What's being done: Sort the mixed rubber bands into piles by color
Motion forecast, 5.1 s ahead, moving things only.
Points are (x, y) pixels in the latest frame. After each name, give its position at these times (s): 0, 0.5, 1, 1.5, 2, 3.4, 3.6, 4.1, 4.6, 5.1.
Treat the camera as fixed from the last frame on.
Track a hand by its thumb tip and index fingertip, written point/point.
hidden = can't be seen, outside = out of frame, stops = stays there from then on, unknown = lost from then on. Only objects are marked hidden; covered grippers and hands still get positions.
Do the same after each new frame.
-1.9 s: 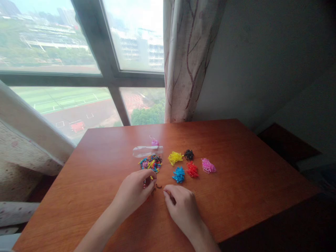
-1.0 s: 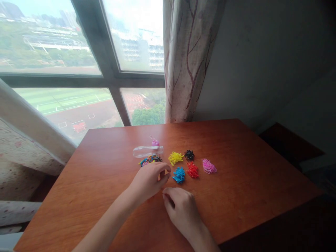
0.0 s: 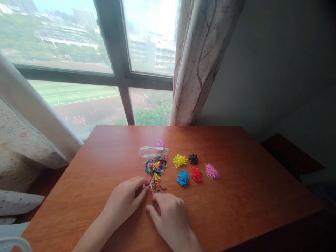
red rubber band: (152, 197) (151, 196) (151, 199) (164, 193) (202, 175) hidden hidden hidden hidden hidden
pink rubber band: hidden hidden hidden (151, 189) (151, 189) (159, 190) stops
left hand: (146, 189)/(148, 191) (146, 188)/(149, 190) (145, 188)/(148, 190) (145, 188)/(148, 190) (145, 189)/(149, 191) (153, 195)/(158, 194) (151, 192)/(154, 191) (152, 193)/(155, 194) stops
right hand: (152, 208)/(152, 206) (158, 201)/(153, 204) (159, 202)/(154, 203) (168, 194)/(164, 198) (204, 175)/(202, 177) (172, 196)/(169, 201) (171, 195)/(168, 201) (170, 196)/(166, 198) (162, 190)/(160, 191) (165, 189)/(161, 190)

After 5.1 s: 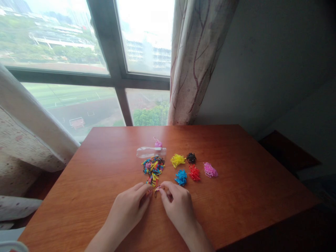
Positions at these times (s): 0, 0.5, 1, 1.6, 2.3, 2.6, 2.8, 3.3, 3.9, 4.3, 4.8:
pink rubber band: (158, 188) (211, 170) (208, 171) hidden hidden hidden hidden hidden hidden hidden hidden
yellow rubber band: (155, 189) (155, 189) (155, 189) (160, 188) (176, 160) hidden hidden hidden hidden hidden hidden
black rubber band: (155, 195) (155, 195) (155, 195) (155, 195) (155, 195) (155, 195) (155, 195) (155, 195) (156, 195) (193, 157) (191, 155)
left hand: (149, 193)/(153, 195) (149, 194)/(153, 196) (150, 194)/(153, 196) (151, 190)/(154, 194) (171, 161)/(171, 164) (169, 162)/(169, 164) (161, 168)/(162, 170) (144, 192)/(148, 193) (146, 195)/(149, 197) (146, 194)/(150, 196) (144, 191)/(149, 194)
right hand: (163, 189)/(159, 190) (214, 170)/(214, 170) (209, 173)/(208, 170) (172, 195)/(166, 193) (172, 197)/(165, 197) (172, 197)/(165, 197) (172, 197)/(164, 198) (169, 197)/(164, 196) (163, 193)/(160, 198) (196, 158)/(193, 159) (194, 155)/(191, 155)

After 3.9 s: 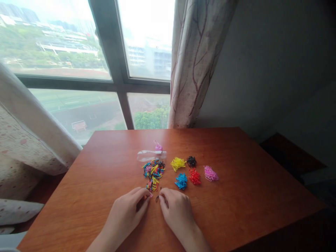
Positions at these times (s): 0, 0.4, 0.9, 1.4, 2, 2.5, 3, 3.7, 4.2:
black rubber band: (157, 199) (194, 161) (192, 159) (187, 159) hidden hidden hidden hidden hidden
pink rubber band: (151, 195) (151, 195) (151, 195) (151, 195) (151, 195) (151, 195) (158, 197) (213, 174) (210, 174)
left hand: (147, 199)/(150, 201) (147, 197)/(151, 200) (145, 195)/(149, 198) (144, 193)/(149, 193) (142, 195)/(147, 195) (146, 193)/(150, 197) (151, 199)/(158, 200) (150, 198)/(157, 199) (150, 197)/(156, 197)
right hand: (164, 197)/(161, 202) (197, 161)/(194, 162) (194, 159)/(192, 159) (191, 161)/(187, 160) (181, 173)/(177, 173) (168, 195)/(164, 201) (162, 199)/(161, 205) (215, 175)/(213, 175) (212, 177)/(209, 174)

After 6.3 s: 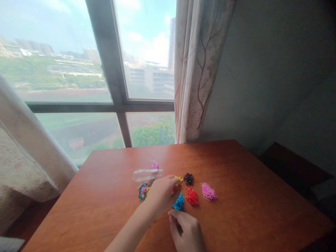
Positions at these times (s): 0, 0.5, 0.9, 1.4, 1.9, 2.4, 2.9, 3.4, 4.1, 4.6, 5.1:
red rubber band: hidden (148, 217) (148, 217) (148, 217) (151, 216) (164, 215) (195, 194) hidden hidden hidden hidden
blue rubber band: hidden (147, 223) (147, 223) (147, 223) (147, 223) (147, 223) (147, 223) (147, 223) (148, 224) (156, 217) (177, 200)
left hand: (177, 188)/(180, 190) (141, 217)/(145, 219) (143, 221)/(148, 221) (140, 222)/(143, 225) (144, 223)/(149, 225) (144, 221)/(149, 222) (143, 223)/(146, 226) (142, 224)/(144, 228) (142, 224)/(144, 227) (150, 217)/(151, 220) (173, 205)/(176, 206)
right hand: (173, 216)/(168, 221) (166, 223)/(161, 230) (163, 226)/(157, 228) (162, 226)/(156, 224) (157, 226)/(153, 218) (165, 217)/(161, 217) (198, 197)/(197, 197) (184, 208)/(181, 205) (168, 226)/(162, 228) (169, 228)/(163, 232) (171, 230)/(165, 237)

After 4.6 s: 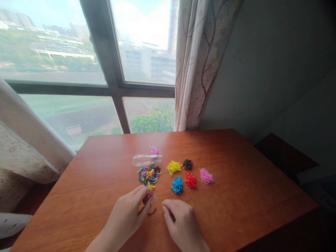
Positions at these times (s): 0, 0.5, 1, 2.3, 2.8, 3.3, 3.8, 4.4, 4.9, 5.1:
blue rubber band: (155, 198) (176, 183) hidden hidden hidden hidden hidden hidden hidden hidden
black rubber band: (152, 213) (152, 213) (152, 213) (195, 178) (194, 178) (193, 177) (191, 175) (193, 177) (193, 177) (190, 175)
left hand: (149, 198)/(151, 201) (172, 188)/(175, 188) (153, 190)/(155, 195) (143, 209)/(147, 211) stops
right hand: (168, 208)/(162, 211) (169, 209)/(164, 215) (167, 210)/(162, 209) (196, 179)/(195, 182) (197, 180)/(194, 182) (196, 179)/(194, 181) (194, 178)/(191, 178) (197, 178)/(195, 180) (197, 179)/(193, 179) (194, 176)/(190, 177)

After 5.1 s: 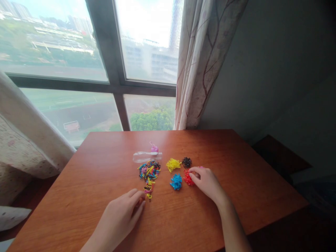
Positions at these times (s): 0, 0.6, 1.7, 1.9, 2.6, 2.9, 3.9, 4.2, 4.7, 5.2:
black rubber band: (189, 172) (189, 173) (187, 158) (187, 157) hidden hidden hidden hidden hidden hidden
yellow rubber band: (149, 196) (149, 196) (149, 196) (149, 196) (149, 196) (149, 196) (150, 195) (148, 194) (153, 186) (172, 161)
left hand: (142, 201)/(145, 204) (142, 202)/(144, 205) (142, 202)/(145, 205) (141, 202)/(145, 204) (146, 201)/(147, 205) (144, 198)/(149, 194) (144, 198)/(149, 198) (144, 197)/(147, 198) (148, 190)/(149, 192) (170, 163)/(171, 164)
right hand: (193, 174)/(188, 174) (192, 174)/(189, 177) (189, 158)/(188, 162) (189, 155)/(187, 160) (170, 196)/(165, 200) (169, 198)/(164, 201) (158, 201)/(154, 203) (162, 201)/(157, 203) (160, 202)/(157, 206) (160, 204)/(155, 205)

